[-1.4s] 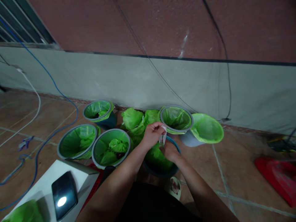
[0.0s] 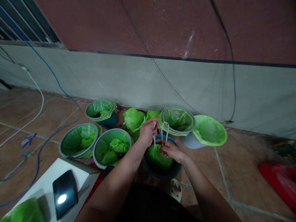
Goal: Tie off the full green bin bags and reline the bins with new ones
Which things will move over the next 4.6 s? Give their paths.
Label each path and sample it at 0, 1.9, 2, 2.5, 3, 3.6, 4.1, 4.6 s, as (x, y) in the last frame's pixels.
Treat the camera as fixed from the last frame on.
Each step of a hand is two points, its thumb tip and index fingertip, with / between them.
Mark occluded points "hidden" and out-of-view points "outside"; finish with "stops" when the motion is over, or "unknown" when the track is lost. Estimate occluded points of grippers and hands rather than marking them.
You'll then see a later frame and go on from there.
full green bin bag with white drawstring: (160, 158) (165, 160) (164, 159) (164, 159) (163, 162) (166, 162) (166, 159) (165, 159)
left hand: (157, 124)/(160, 120) (168, 147)/(167, 152) (166, 143)/(166, 150) (162, 146)/(165, 146) (166, 150)/(167, 149) (163, 148)/(164, 148) (162, 145)/(164, 143) (160, 146)/(163, 142)
right hand: (159, 149)/(156, 145) (165, 137)/(163, 136) (166, 140)/(164, 143) (168, 148)/(170, 153) (163, 149)/(161, 148) (163, 148)/(163, 148) (169, 143)/(165, 142) unknown

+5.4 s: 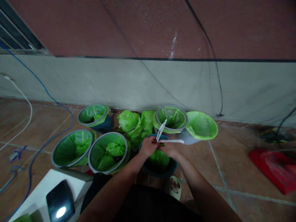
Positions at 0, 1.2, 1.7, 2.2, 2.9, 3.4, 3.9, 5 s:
left hand: (159, 145)/(160, 141) (162, 145)/(163, 150) (157, 146)/(160, 146) (155, 144)/(158, 142) (157, 143)/(158, 145) (158, 145)/(157, 146) (158, 146)/(157, 147) unknown
right hand: (157, 147)/(155, 145) (159, 138)/(157, 140) (163, 143)/(162, 147) (157, 146)/(155, 145) (159, 142)/(162, 143) (160, 143)/(159, 141) (174, 137)/(171, 136) (155, 147)/(155, 148)

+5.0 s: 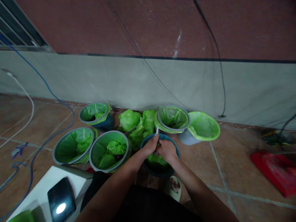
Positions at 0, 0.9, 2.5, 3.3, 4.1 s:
right hand: (157, 146)/(156, 147) (165, 131)/(163, 131) (161, 144)/(159, 146) (163, 140)/(161, 143) (167, 143)/(165, 146)

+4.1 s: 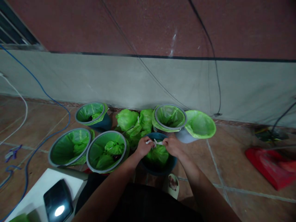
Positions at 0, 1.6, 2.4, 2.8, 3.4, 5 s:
full green bin bag with white drawstring: (158, 155) (149, 142) (129, 114) (133, 113) (131, 110) (129, 114)
left hand: (153, 143)/(153, 144) (154, 130)/(154, 124) (126, 124)/(125, 120) (137, 118)/(138, 114) (135, 121)/(135, 117) (137, 107)/(147, 114)
right hand: (164, 142)/(163, 145) (156, 134)/(152, 132) (135, 117)/(138, 110) (145, 122)/(143, 118) (163, 130)/(161, 128) (171, 106)/(172, 109)

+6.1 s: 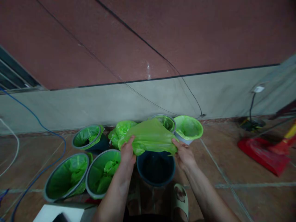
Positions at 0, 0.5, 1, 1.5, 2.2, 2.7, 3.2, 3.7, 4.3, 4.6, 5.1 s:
empty green bin bag: (152, 136) (162, 138) (152, 145) (157, 146) (148, 143) (151, 148) (149, 147) (151, 148) (152, 145) (148, 144) (152, 150)
left hand: (135, 136)/(134, 134) (130, 137)/(127, 142) (123, 131)/(124, 134) (137, 131)/(138, 134) (153, 144)/(155, 142) (142, 136)/(143, 131) (140, 137)/(141, 134) (135, 137)/(136, 135) (121, 135)/(121, 132) (113, 133)/(113, 132) (145, 138)/(147, 134)
right hand: (171, 139)/(171, 140) (195, 129)/(199, 132) (192, 130)/(199, 126) (145, 148)/(146, 149) (154, 136)/(154, 137) (155, 144)/(153, 141) (156, 144)/(158, 149) (169, 146)/(171, 151) (187, 143)/(184, 140) (188, 145)/(183, 143) (159, 138)/(156, 134)

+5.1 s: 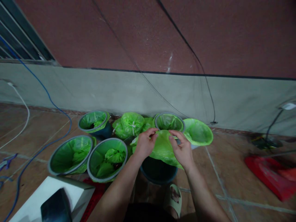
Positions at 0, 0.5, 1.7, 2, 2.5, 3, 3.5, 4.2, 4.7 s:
empty green bin bag: (162, 148) (162, 150) (184, 150) (184, 156) (183, 156) (184, 149) (188, 156) (190, 152) (183, 151)
left hand: (156, 135)/(159, 131) (161, 140)/(165, 141) (142, 148)/(144, 148) (136, 145)/(139, 144) (137, 137)/(140, 131) (137, 134)/(138, 135) (154, 142)/(158, 138) (150, 133)/(151, 135) (137, 132)/(139, 130)
right hand: (172, 138)/(169, 132) (169, 136)/(165, 137) (231, 138)/(227, 138) (234, 141)/(234, 141) (236, 145)/(236, 146) unknown

